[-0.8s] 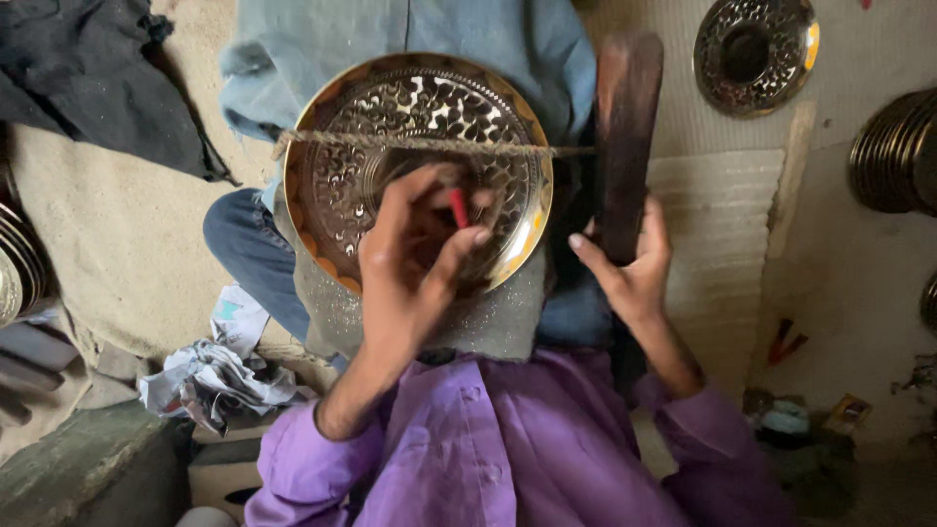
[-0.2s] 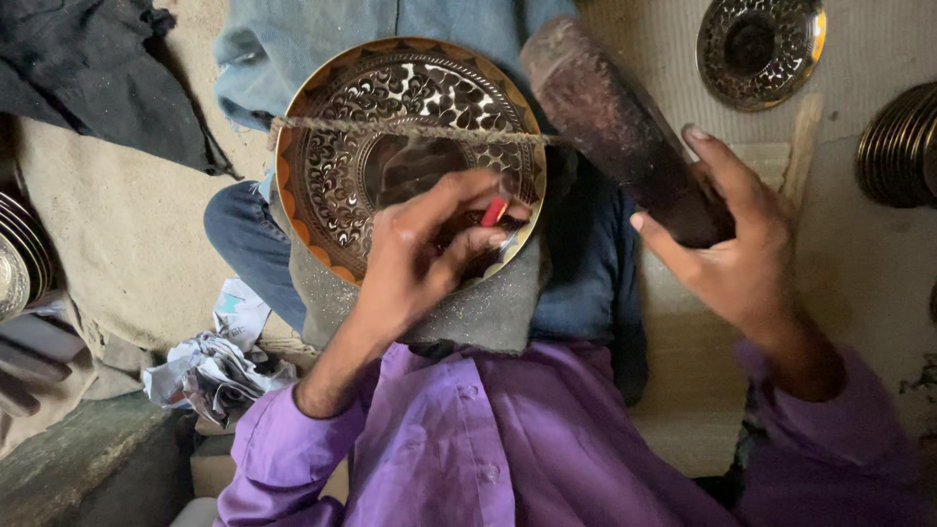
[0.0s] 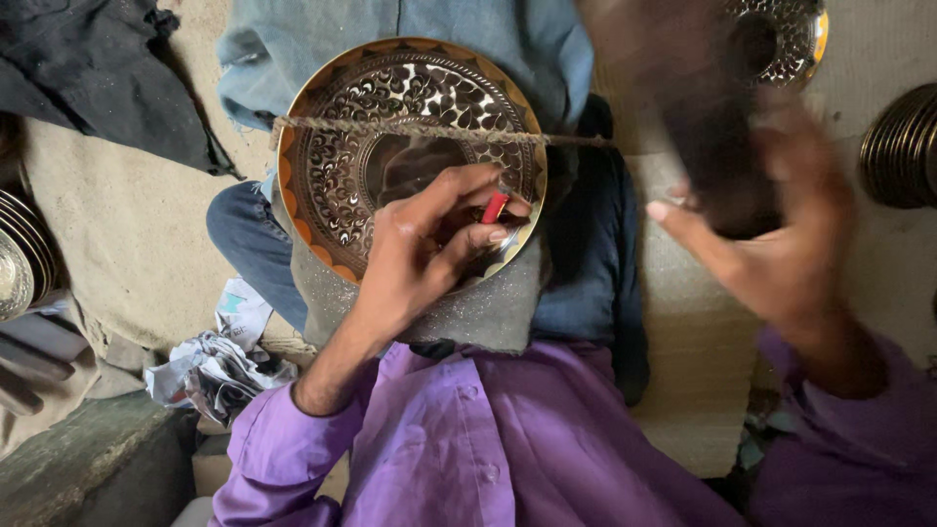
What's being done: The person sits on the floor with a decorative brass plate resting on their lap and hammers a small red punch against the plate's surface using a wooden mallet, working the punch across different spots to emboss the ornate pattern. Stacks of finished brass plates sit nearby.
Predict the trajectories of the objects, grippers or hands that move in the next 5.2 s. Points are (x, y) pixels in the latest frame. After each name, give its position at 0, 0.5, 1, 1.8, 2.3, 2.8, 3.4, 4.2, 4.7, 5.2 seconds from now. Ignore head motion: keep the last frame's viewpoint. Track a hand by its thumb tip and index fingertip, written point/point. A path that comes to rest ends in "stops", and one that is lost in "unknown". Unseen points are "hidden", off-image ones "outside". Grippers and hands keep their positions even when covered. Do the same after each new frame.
dark wooden mallet: (700, 102) (632, 129) (619, 175) (617, 166) (628, 146) (619, 166) (611, 134) (559, 120) (572, 113) (559, 48)
small red punch: (495, 208) (491, 207) (493, 208) (488, 209) (485, 210) (480, 201) (438, 184) (469, 188) stops
left hand: (494, 229)/(498, 173) (497, 230)/(493, 172) (494, 230)/(498, 177) (490, 231)/(495, 183) (489, 231)/(493, 178) (487, 224)/(479, 168) (469, 199)/(421, 148) (488, 203)/(462, 162) (483, 200)/(455, 154) (483, 200)/(462, 149)
right hand: (668, 210)/(733, 149) (656, 210)/(657, 100) (663, 218)/(662, 106) (665, 215)/(661, 104) (673, 216)/(642, 119) (669, 204)/(660, 133) (567, 220)/(596, 189) (620, 163)/(549, 67) (638, 161)/(545, 52) (647, 147)/outside

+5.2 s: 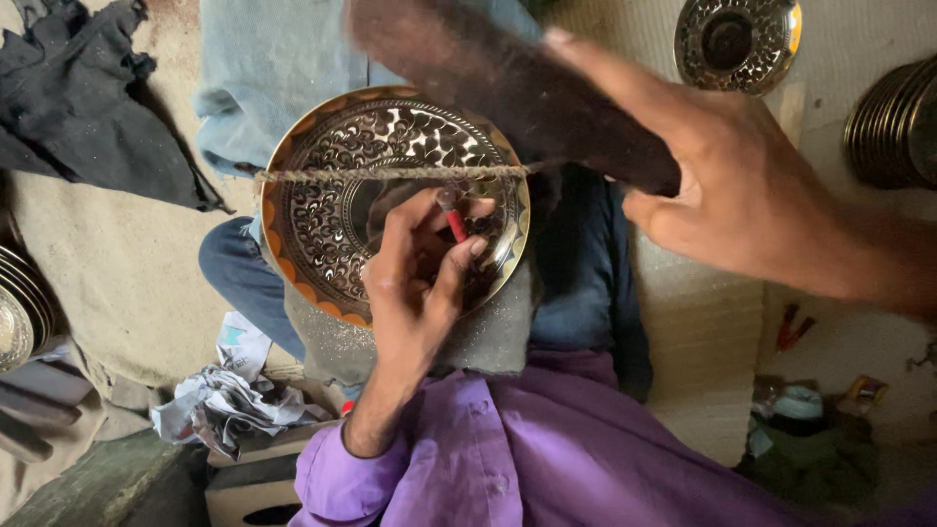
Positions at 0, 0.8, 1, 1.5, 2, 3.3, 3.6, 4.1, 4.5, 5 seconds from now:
dark wooden mallet: (534, 100) (551, 104) (548, 121) (617, 58) (558, 150) (609, 189) (610, 153) (633, 184) (743, 72) (696, 156)
small red punch: (457, 225) (457, 227) (456, 227) (449, 225) (454, 234) (477, 238) (483, 233) (489, 230) (481, 222) (433, 221)
left hand: (474, 240)/(448, 192) (471, 244)/(451, 196) (470, 243)/(450, 198) (466, 239)/(440, 194) (474, 254)/(450, 211) (483, 255)/(480, 205) (486, 253)/(483, 202) (490, 251)/(490, 197) (488, 246)/(478, 189) (450, 247)/(433, 189)
right hand: (630, 185)/(570, 32) (666, 184)/(550, 141) (659, 175)/(545, 140) (631, 150)/outside (634, 192)/(578, 101) (675, 229)/(602, 153) (652, 232)/(629, 101) (703, 212)/(622, 143) (666, 188)/(709, 71) (597, 243)/(660, 183)

